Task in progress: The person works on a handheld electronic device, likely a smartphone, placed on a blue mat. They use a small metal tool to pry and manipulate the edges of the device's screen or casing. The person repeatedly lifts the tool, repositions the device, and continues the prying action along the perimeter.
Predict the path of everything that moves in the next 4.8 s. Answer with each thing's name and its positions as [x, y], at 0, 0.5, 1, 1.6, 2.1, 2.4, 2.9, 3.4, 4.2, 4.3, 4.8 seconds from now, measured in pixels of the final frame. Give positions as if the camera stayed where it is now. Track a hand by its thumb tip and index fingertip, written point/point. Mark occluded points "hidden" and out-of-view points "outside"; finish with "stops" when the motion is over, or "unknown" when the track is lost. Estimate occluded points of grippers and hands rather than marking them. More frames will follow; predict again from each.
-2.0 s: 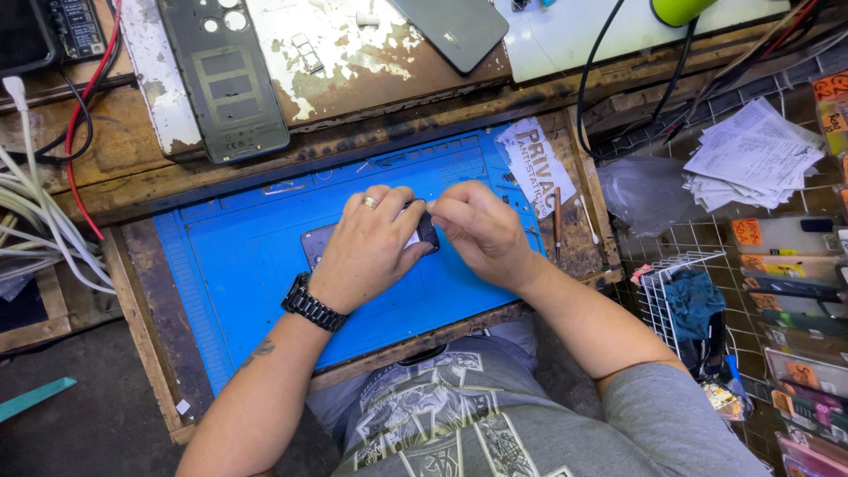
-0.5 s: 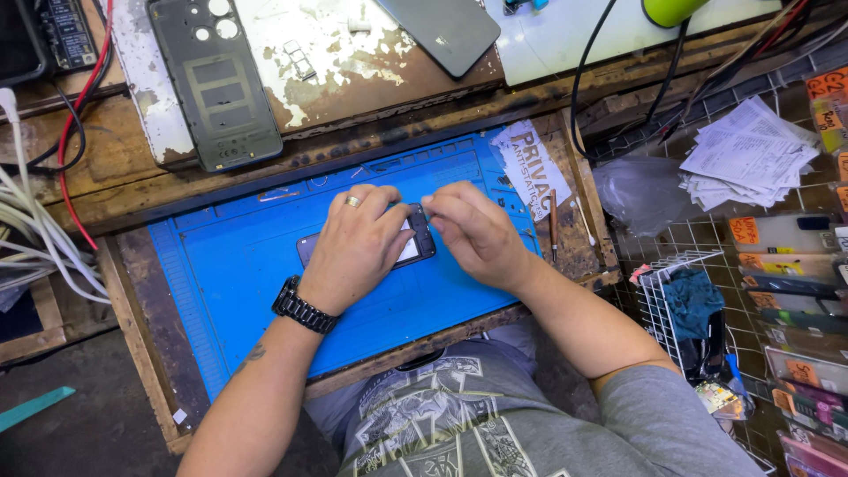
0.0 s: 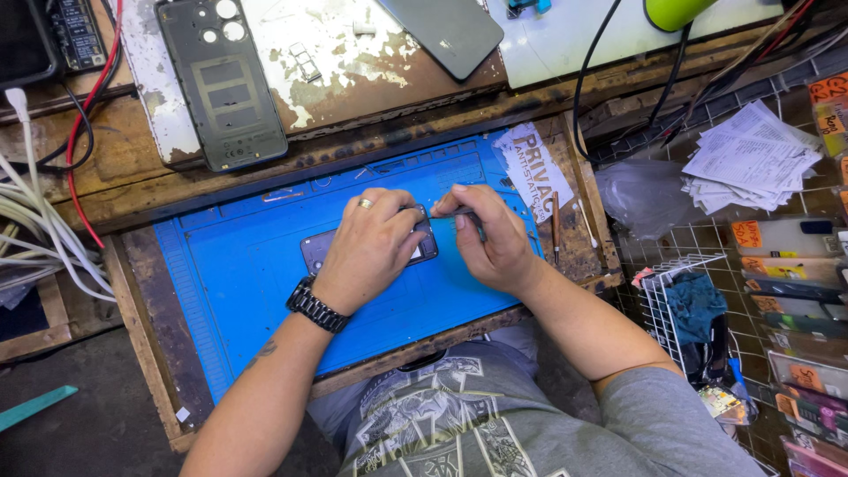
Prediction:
small metal precision screwdriver: [458, 213] [484, 193] [491, 190] [496, 186] [498, 183] [497, 184] [496, 182] [497, 183] [449, 221] stops
left hand: [422, 238]/[419, 220] [433, 228]/[426, 223] [435, 225]/[425, 225] [433, 242]/[424, 242] [440, 232]/[429, 229] [438, 227]/[427, 224] [434, 226]/[427, 225] [339, 155]/[320, 167] [410, 276]/[407, 208] stops
right hand: [457, 213]/[455, 187] [488, 200]/[498, 168] [496, 194]/[510, 159] [500, 193]/[514, 159] [502, 190]/[518, 155] [502, 189]/[519, 154] [501, 188]/[516, 152] [499, 190]/[518, 153] [446, 225]/[442, 198] [449, 222]/[443, 197] [442, 224]/[436, 202]

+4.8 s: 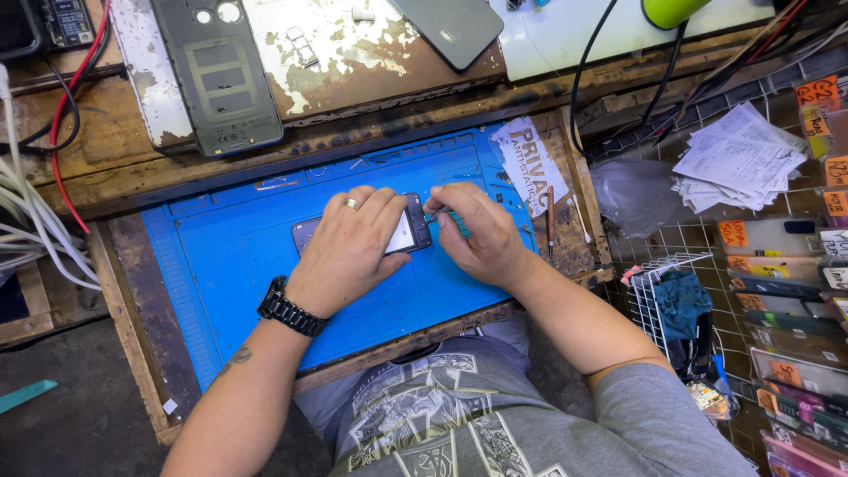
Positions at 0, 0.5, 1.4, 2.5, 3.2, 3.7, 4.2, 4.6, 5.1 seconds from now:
small metal precision screwdriver: [444, 211] [446, 214] [445, 214] [444, 215] [444, 215] [469, 211] [486, 192] [456, 214] [440, 233]
left hand: [403, 264]/[405, 201] [405, 264]/[405, 203] [404, 265]/[402, 209] [406, 264]/[406, 213] [428, 234]/[425, 220] [429, 232]/[421, 228] [426, 223]/[420, 219] [224, 107]/[225, 102] [406, 244]/[394, 204]
right hand: [441, 216]/[436, 193] [439, 224]/[434, 207] [437, 219]/[432, 200] [448, 221]/[439, 201] [441, 223]/[433, 199] [467, 209]/[467, 190] [491, 190]/[504, 161] [458, 215]/[460, 191] [437, 236]/[436, 214]

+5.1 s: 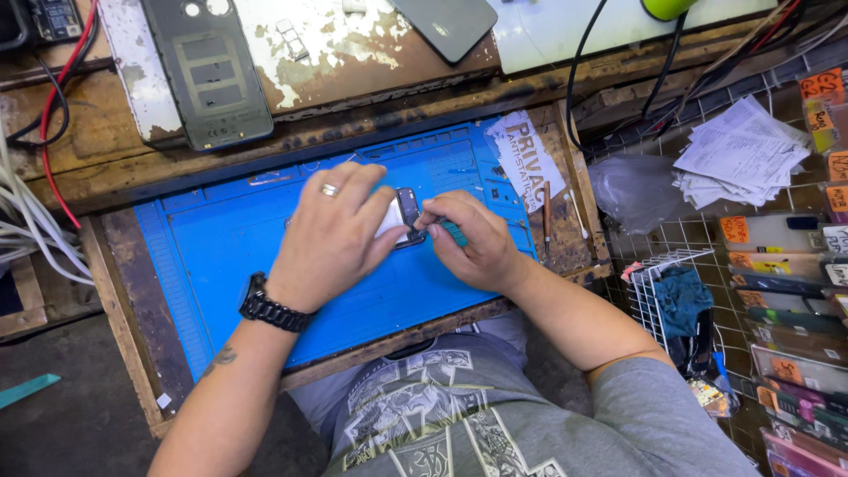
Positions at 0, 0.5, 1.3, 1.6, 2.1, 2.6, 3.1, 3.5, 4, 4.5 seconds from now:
small metal precision screwdriver: [435, 223] [430, 237] [427, 230] [429, 222] [433, 232] [432, 230] [433, 227] [437, 229] [451, 224] [464, 216]
left hand: [400, 233]/[389, 192] [401, 259]/[400, 196] [402, 258]/[401, 197] [426, 248]/[424, 227] [420, 244]/[419, 230] [419, 245]/[418, 234] [420, 246]/[419, 232] [419, 244]/[415, 235] [421, 249]/[415, 236] [405, 227]/[396, 219]
right hand: [432, 226]/[430, 203] [428, 247]/[423, 235] [423, 243]/[419, 225] [429, 238]/[417, 218] [431, 244]/[424, 224] [431, 242]/[423, 220] [433, 243]/[423, 222] [434, 245]/[426, 225] [453, 227]/[459, 199] [466, 219]/[482, 186]

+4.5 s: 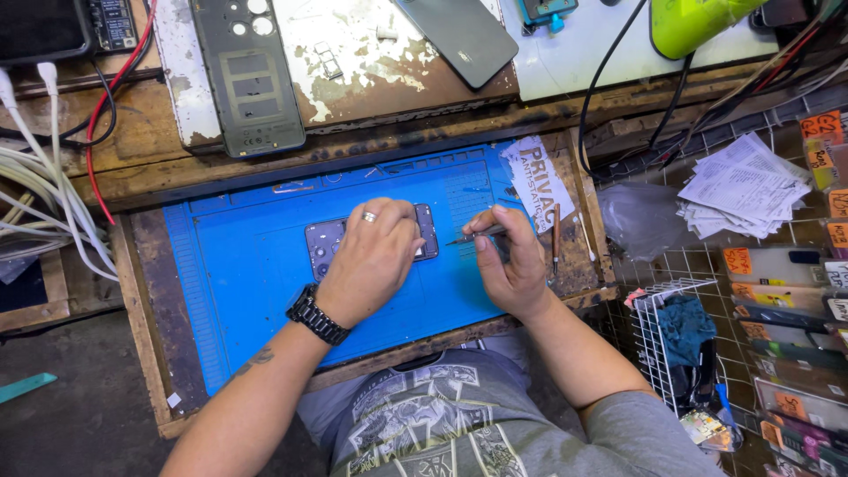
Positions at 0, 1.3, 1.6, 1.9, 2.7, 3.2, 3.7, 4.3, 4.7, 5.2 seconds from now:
small metal precision screwdriver: [477, 235] [466, 245] [456, 250] [456, 248] [459, 243] [446, 247] [458, 248] [472, 240] [477, 237] [469, 247]
left hand: [420, 243]/[412, 234] [417, 273]/[424, 207] [417, 271]/[420, 211] [415, 271]/[417, 210] [420, 268]/[420, 223] [436, 252]/[434, 245] [439, 257]/[435, 246] [437, 253]/[430, 246] [434, 254]/[429, 247] [420, 234]/[414, 226]
right hand: [479, 238]/[496, 206] [459, 249]/[476, 230] [451, 259]/[456, 241] [455, 255]/[453, 238] [462, 248]/[461, 226] [448, 260]/[440, 241] [456, 253]/[457, 235] [480, 241]/[486, 220] [482, 238]/[490, 213] [465, 249]/[480, 231]

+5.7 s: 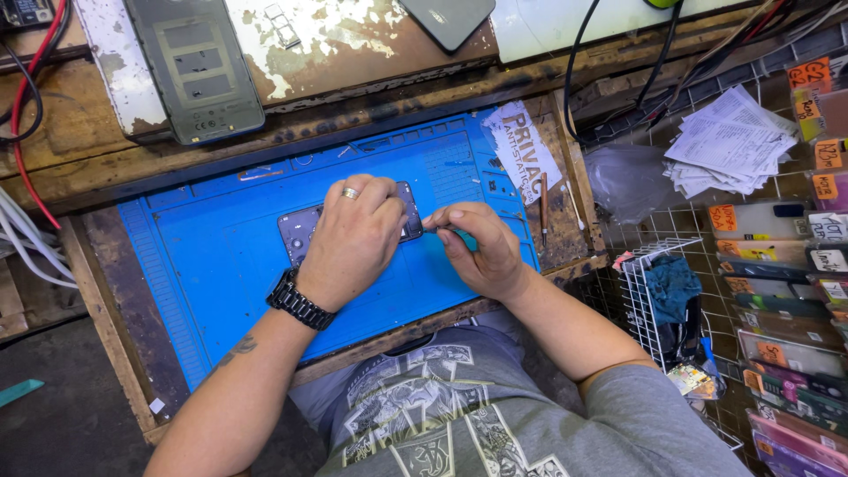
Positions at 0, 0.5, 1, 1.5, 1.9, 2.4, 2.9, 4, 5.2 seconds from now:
small metal precision screwdriver: [444, 228] [439, 232] [434, 230] [436, 230] [454, 224] [472, 214] [472, 212] [442, 232] [436, 230]
left hand: [404, 222]/[397, 216] [405, 227]/[399, 219] [401, 232]/[403, 224] [408, 237]/[406, 228] [416, 238]/[406, 236] [418, 235]/[410, 234] [417, 230]/[411, 230] [403, 243]/[400, 208] [404, 241]/[400, 209]
right hand: [440, 230]/[451, 212] [434, 243]/[432, 233] [433, 238]/[434, 225] [441, 234]/[439, 216] [459, 226]/[470, 201] [477, 215]/[494, 187] [478, 214]/[495, 186] [439, 234]/[449, 221] [431, 243]/[433, 221]

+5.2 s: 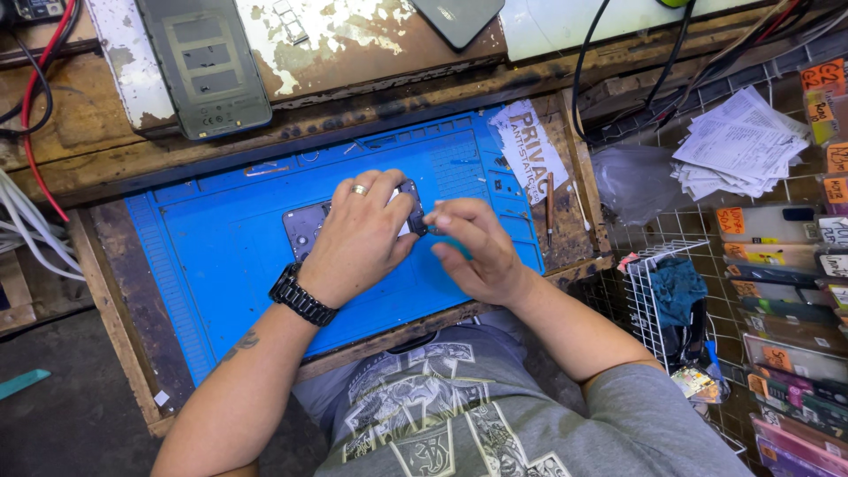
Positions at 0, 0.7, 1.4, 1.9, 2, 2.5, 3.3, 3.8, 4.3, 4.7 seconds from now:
small metal precision screwdriver: [443, 228] [460, 219] [470, 219] [477, 213] [479, 209] [459, 201] [438, 174] [433, 173] [417, 174] [409, 171]
left hand: [410, 239]/[407, 207] [421, 232]/[417, 228] [427, 232]/[421, 230] [405, 215]/[400, 211] [346, 170]/[338, 170] [215, 100]/[219, 89] [384, 222]/[369, 193] [390, 236]/[378, 194] [392, 241]/[382, 192] [389, 245]/[384, 190]
right hand: [437, 242]/[440, 219] [467, 223]/[479, 201] [471, 224]/[486, 199] [480, 218]/[500, 188] [480, 217]/[501, 185] [457, 205]/[473, 181] [434, 178]/[438, 155] [433, 178]/[435, 154] [421, 180]/[417, 160] [403, 175]/[398, 153]

